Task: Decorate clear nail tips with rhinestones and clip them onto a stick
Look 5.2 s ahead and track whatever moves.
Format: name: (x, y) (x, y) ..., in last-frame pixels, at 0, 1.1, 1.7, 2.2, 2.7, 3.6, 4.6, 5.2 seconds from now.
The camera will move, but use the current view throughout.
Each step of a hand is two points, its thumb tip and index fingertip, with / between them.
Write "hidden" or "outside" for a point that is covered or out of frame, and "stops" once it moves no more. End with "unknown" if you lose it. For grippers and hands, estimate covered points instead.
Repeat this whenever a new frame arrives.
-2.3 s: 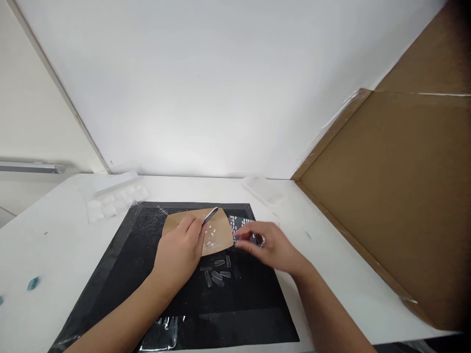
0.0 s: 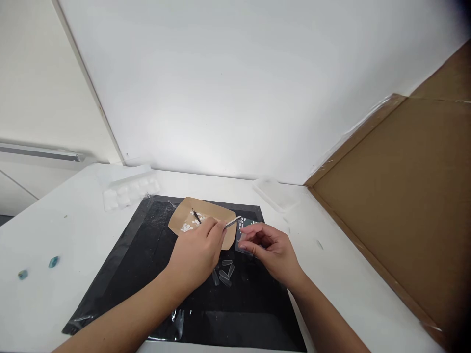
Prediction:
black nail file: (224, 227) (230, 235) (230, 231) (228, 233) (228, 233) (232, 233) (226, 226) (225, 223)
clear nail tip: (240, 241) (235, 237) (235, 232) (232, 233) (246, 227) (241, 231) (245, 223) (244, 223)
left hand: (221, 232)/(225, 224) (231, 240)/(232, 234) (225, 238)/(227, 236) (227, 238)/(225, 239) (232, 239)/(231, 231) (232, 238)/(231, 249) (224, 230)/(226, 240) (224, 229)/(226, 236)
right hand: (240, 243)/(242, 234) (240, 236)/(240, 241) (238, 231)/(243, 240) (235, 232)/(239, 240) (248, 227)/(251, 232) (244, 231)/(246, 235) (248, 224)/(248, 225) (248, 225)/(245, 225)

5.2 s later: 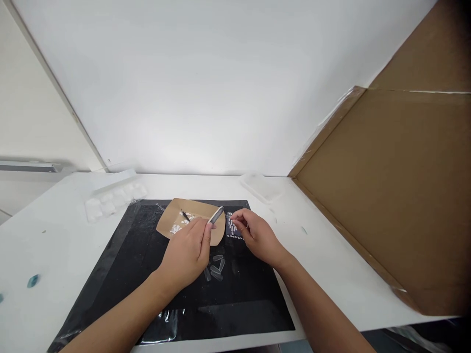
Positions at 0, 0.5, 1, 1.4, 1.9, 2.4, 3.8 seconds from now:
black nail file: (211, 221) (211, 220) (208, 218) (203, 215) (201, 213) (203, 214) (205, 216)
clear nail tip: (231, 219) (229, 232) (221, 246) (218, 259) hidden hidden hidden
left hand: (210, 226)/(214, 233) (211, 226)/(213, 233) (207, 223)/(209, 231) (202, 219)/(206, 226) (200, 219)/(205, 223) (201, 220)/(206, 224) (202, 221)/(208, 228)
right hand: (235, 220)/(232, 220) (232, 230)/(233, 235) (226, 241)/(222, 252) (222, 259)/(223, 266) (230, 256)/(207, 252) (205, 297)/(198, 271) (224, 248)/(231, 253)

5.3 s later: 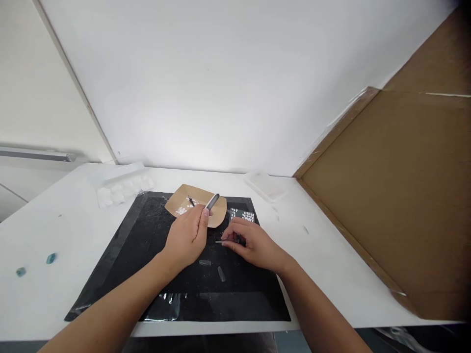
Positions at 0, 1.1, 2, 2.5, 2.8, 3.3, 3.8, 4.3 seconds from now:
black nail file: (208, 207) (210, 209) (212, 209) (204, 203) (205, 204) (211, 210) (218, 216) (201, 214)
clear nail tip: (219, 242) (244, 212) (218, 239) (217, 238) (217, 238) (223, 227) (230, 214) (232, 215)
left hand: (208, 211)/(211, 219) (209, 213)/(212, 222) (211, 214)/(212, 223) (203, 207)/(208, 212) (204, 208)/(208, 216) (210, 212)/(214, 221) (217, 216)/(219, 230) (201, 229)/(205, 223)
right hand: (225, 243)/(224, 242) (246, 209)/(245, 212) (220, 231)/(225, 234) (220, 236)/(222, 229) (220, 237)/(217, 230) (227, 225)/(224, 226) (233, 216)/(231, 214) (233, 216)/(231, 214)

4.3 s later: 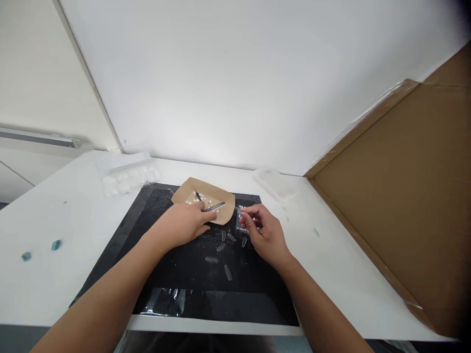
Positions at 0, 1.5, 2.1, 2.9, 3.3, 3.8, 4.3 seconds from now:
black nail file: (208, 209) (226, 219) (228, 223) (228, 224) (228, 224) (229, 221) (230, 220)
brown paper tray: (203, 201) (212, 209) stops
clear nail tip: (242, 213) (242, 215) (240, 217) (239, 219) (236, 223) (240, 216) (240, 216)
left hand: (208, 225)/(212, 219) (236, 218)/(237, 230) (238, 222)/(238, 235) (236, 223)/(233, 238) stops
right hand: (244, 213)/(241, 211) (245, 217)/(244, 215) (242, 218)/(243, 220) (241, 221)/(243, 227) (238, 223)/(241, 231) (243, 219)/(244, 226) (243, 220)/(244, 227)

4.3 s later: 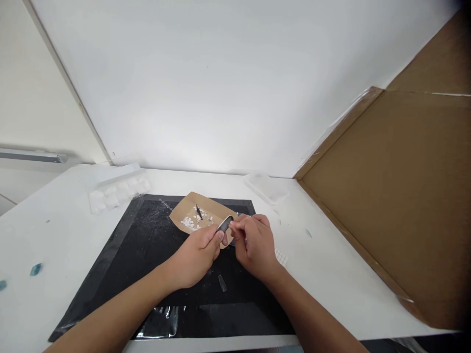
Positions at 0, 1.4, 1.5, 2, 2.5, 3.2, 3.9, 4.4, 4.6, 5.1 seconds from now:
black nail file: (220, 229) (220, 230) (216, 226) (208, 220) (216, 227) (233, 243) (254, 220) (253, 212) (247, 218) (237, 233)
clear nail tip: (230, 225) (240, 217) (241, 217) (243, 215) (240, 222) hidden hidden hidden hidden hidden
left hand: (225, 230)/(222, 247) (227, 233)/(231, 240) (224, 228)/(225, 236) (213, 222)/(213, 217) (220, 231)/(211, 233) (237, 257)/(219, 252) (189, 201)/(189, 201) (191, 209)/(208, 194) (210, 223)/(219, 199) (232, 246)/(223, 258)
right hand: (233, 228)/(234, 236) (244, 218)/(243, 220) (244, 218)/(244, 219) (245, 217)/(245, 218) (244, 225)/(237, 218) (241, 234)/(245, 245) (281, 207)/(280, 229) (280, 201)/(275, 223) (273, 202)/(267, 223) (259, 207)/(258, 227)

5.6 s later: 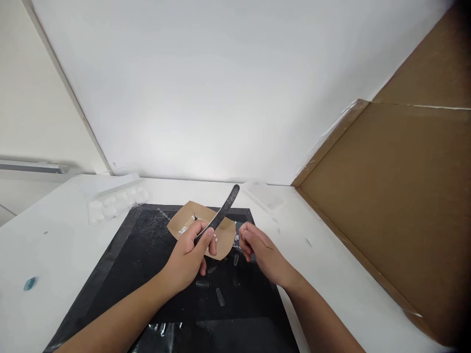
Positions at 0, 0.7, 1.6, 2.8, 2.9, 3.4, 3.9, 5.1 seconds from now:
black nail file: (219, 217) (231, 226) stops
clear nail tip: hidden (226, 241) (230, 238) (228, 240) (230, 233) stops
left hand: (214, 227)/(213, 240) (221, 235)/(224, 246) (223, 241)/(225, 253) (223, 243)/(226, 258) (222, 241)/(225, 257) (221, 239)/(225, 255) (221, 239)/(222, 258) (222, 241)/(228, 251)
right hand: (242, 228)/(245, 244) (228, 237)/(229, 244) (233, 238)/(235, 242) (230, 239)/(233, 243) (232, 236)/(234, 242) (231, 234)/(232, 240) stops

